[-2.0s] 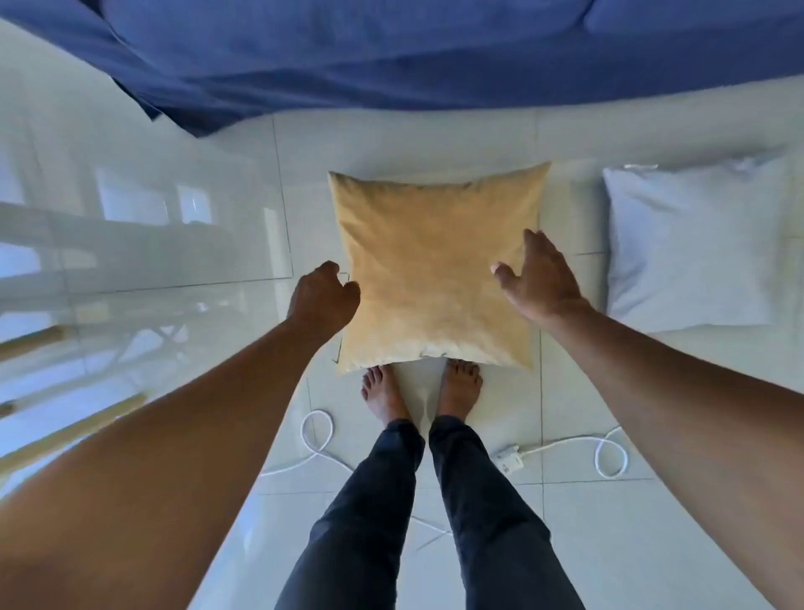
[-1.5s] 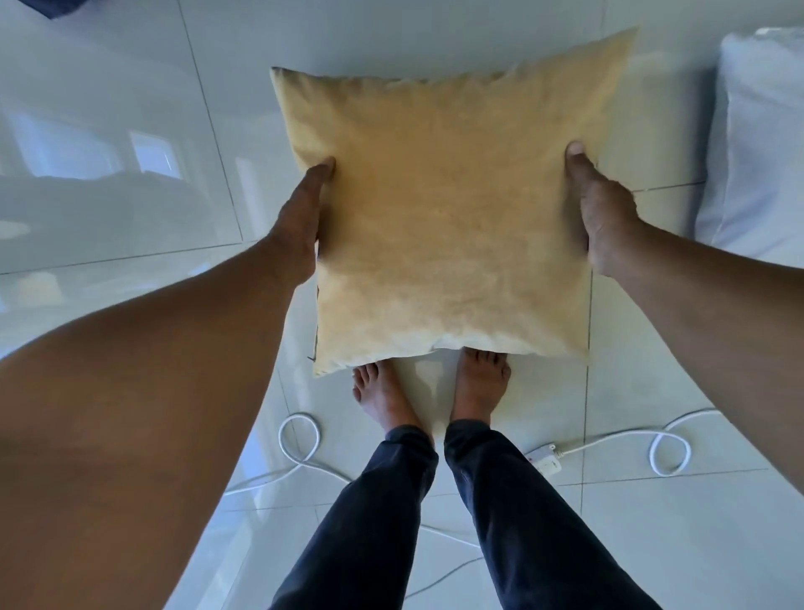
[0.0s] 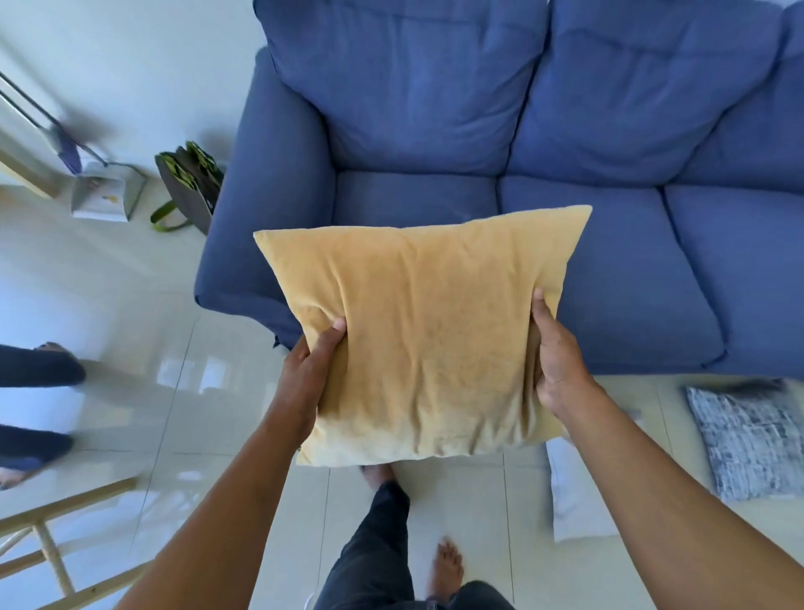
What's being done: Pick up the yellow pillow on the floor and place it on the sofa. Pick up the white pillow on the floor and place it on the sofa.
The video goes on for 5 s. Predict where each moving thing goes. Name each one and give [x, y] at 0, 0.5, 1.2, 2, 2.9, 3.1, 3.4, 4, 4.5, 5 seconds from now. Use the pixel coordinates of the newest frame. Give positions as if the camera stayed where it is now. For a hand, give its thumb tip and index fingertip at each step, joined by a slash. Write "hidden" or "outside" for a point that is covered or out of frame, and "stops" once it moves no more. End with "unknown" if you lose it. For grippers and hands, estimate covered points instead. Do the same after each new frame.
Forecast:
yellow pillow: [430, 337] [427, 249] [423, 179] [420, 174] [417, 177] [403, 180] stops
left hand: [341, 317]/[337, 319] [351, 177]/[345, 187] [375, 105]/[367, 105] [351, 45]/[343, 63] [349, 58]/[341, 69] [381, 101]/[379, 108] [457, 134]/[457, 129] [678, 355]/[684, 323] [762, 455]/[763, 420] [717, 450]/[715, 435]
right hand: [537, 287]/[508, 296] [522, 162]/[507, 187] [483, 86]/[487, 104] [487, 58]/[492, 70] [501, 72]/[507, 83] [506, 101]/[515, 113] [536, 165]/[563, 167] [711, 420]/[757, 443] [793, 542]/outside [745, 522]/[762, 552]

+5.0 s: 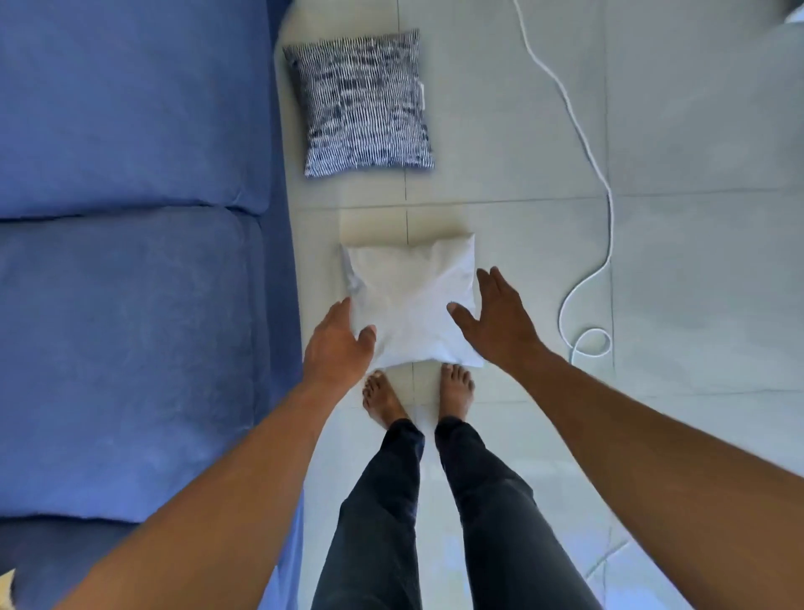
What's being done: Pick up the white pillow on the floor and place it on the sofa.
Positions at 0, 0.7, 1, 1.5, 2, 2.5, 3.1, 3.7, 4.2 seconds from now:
white pillow: [413, 303] [412, 299] [416, 287] [374, 240] [101, 258] outside outside outside outside
left hand: [365, 326]/[345, 299] [371, 280]/[365, 289] [373, 278]/[368, 279] [274, 249]/[267, 239] outside outside outside outside outside
right hand: [454, 304]/[486, 271] [442, 269]/[459, 283] [442, 254]/[455, 269] [420, 161]/[433, 176] outside outside outside outside outside

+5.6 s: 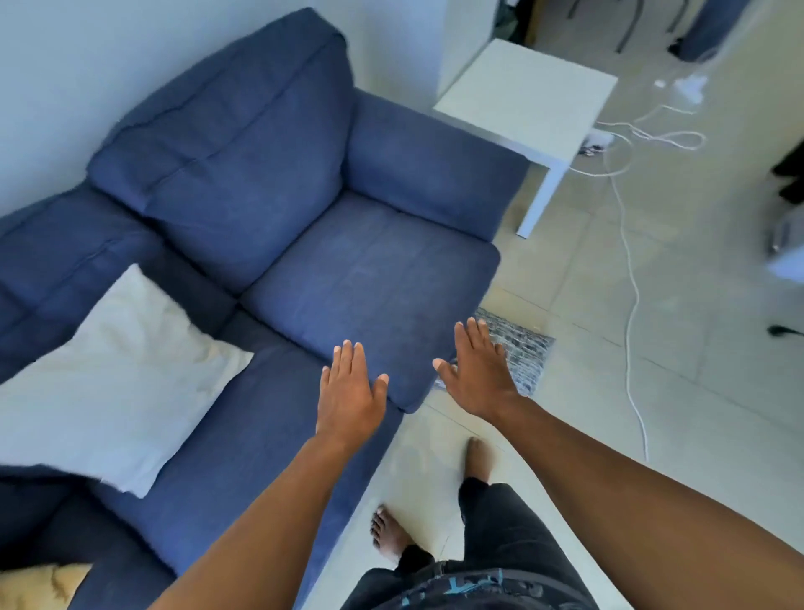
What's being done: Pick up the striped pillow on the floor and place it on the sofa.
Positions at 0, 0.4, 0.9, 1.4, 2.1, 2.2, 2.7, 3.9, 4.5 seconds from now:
black and white striped pillow: [509, 352] [509, 352] [509, 352] [509, 352] [510, 353] [521, 347] [567, 298] [341, 194] [292, 190]
left hand: [379, 372]/[352, 341] [524, 340]/[506, 307] [527, 326]/[512, 307] [488, 343]/[476, 333] [493, 337]/[491, 342] [503, 334]/[502, 338] [531, 283]/[529, 284] [326, 224]/[312, 222] [276, 216]/[259, 226]
right hand: [439, 355]/[463, 320] [567, 344]/[591, 320] [560, 331]/[579, 316] [520, 355]/[537, 348] [530, 351]/[530, 357] [541, 348]/[543, 353] [601, 288]/[606, 294] [372, 180]/[373, 169] [326, 166]/[329, 162]

